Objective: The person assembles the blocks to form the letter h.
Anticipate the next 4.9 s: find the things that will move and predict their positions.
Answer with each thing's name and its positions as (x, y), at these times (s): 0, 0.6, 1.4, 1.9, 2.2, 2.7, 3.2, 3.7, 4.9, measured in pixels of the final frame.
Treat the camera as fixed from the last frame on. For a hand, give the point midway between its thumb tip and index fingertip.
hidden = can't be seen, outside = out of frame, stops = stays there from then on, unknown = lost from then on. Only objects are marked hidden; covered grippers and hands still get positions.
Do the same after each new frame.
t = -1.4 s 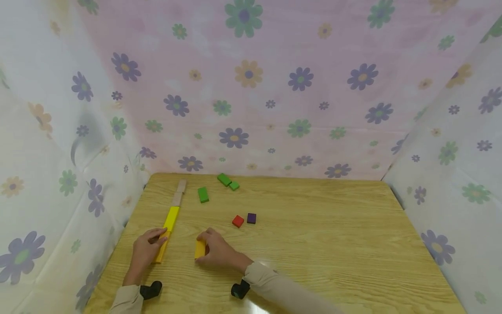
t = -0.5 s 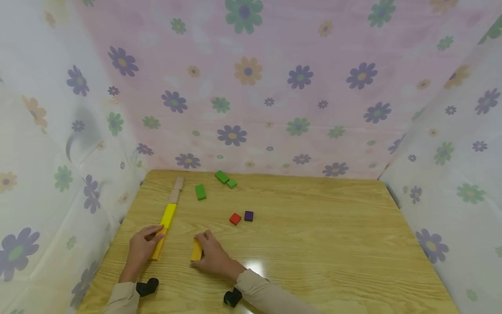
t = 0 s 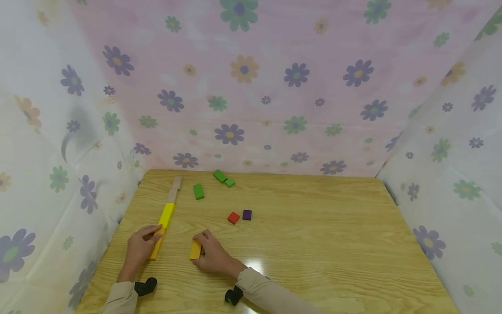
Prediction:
right hand: (195, 251) (194, 251) (192, 250) (198, 240) (202, 225) (206, 211) (207, 198) (202, 189) (201, 199)

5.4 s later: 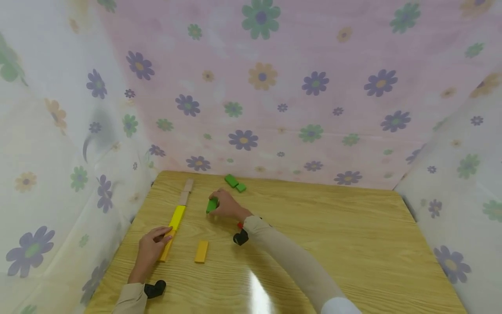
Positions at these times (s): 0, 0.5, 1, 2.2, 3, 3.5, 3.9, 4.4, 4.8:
green rectangular block: (212, 206) (211, 214) (210, 220) (207, 231) stops
right hand: (213, 207) (211, 215) (211, 221) (207, 234) (203, 240) (203, 241) (204, 239) (207, 229) (215, 216)

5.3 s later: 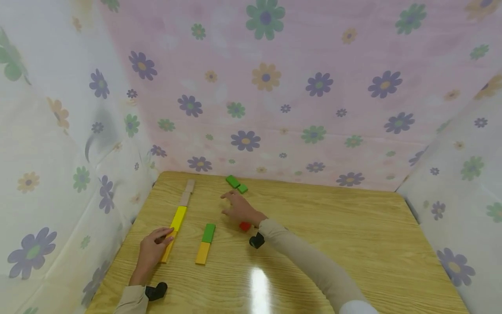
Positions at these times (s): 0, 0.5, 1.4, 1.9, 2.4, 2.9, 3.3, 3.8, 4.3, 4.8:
green rectangular block: (233, 181) (233, 181) (232, 181) (231, 181) (231, 182) (230, 184) (228, 190) (224, 196) (216, 201) (206, 208)
right hand: (225, 205) (231, 192) (237, 182) (236, 185) (238, 186) (237, 187) (233, 192) (231, 198) (223, 204) (214, 211)

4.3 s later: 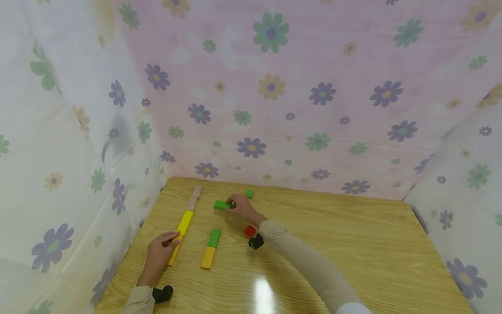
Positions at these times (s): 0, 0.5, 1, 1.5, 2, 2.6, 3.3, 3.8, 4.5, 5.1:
green rectangular block: (222, 205) (212, 212) (205, 216) (199, 219) stops
right hand: (229, 208) (220, 215) (211, 218) (206, 220) (207, 219) (208, 218) (215, 216) (227, 214) (247, 225) (250, 233)

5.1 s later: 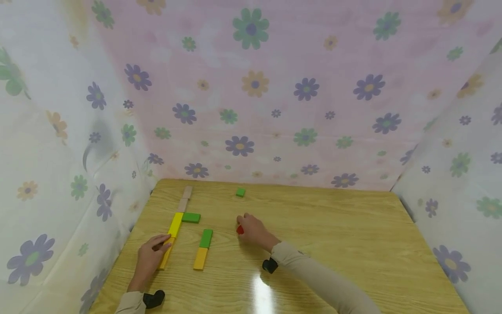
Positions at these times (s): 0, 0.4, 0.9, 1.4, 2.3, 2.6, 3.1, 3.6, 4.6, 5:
small red square block: (240, 229) (239, 225) (232, 220) (224, 216) (210, 217) (206, 217) stops
right hand: (242, 231) (242, 228) (233, 222) (225, 219) (211, 220) (207, 220) (207, 220) (205, 220) (232, 216) (246, 220)

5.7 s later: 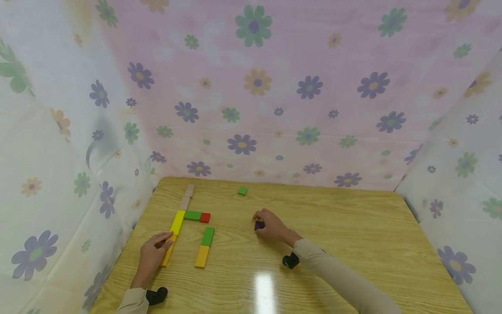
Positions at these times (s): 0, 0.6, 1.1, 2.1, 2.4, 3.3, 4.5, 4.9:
small purple square block: (259, 225) (258, 227) (250, 224) (233, 220) (227, 218) (214, 218) stops
right hand: (258, 227) (261, 229) (254, 227) (237, 222) (231, 221) (217, 221) (210, 219) (210, 218)

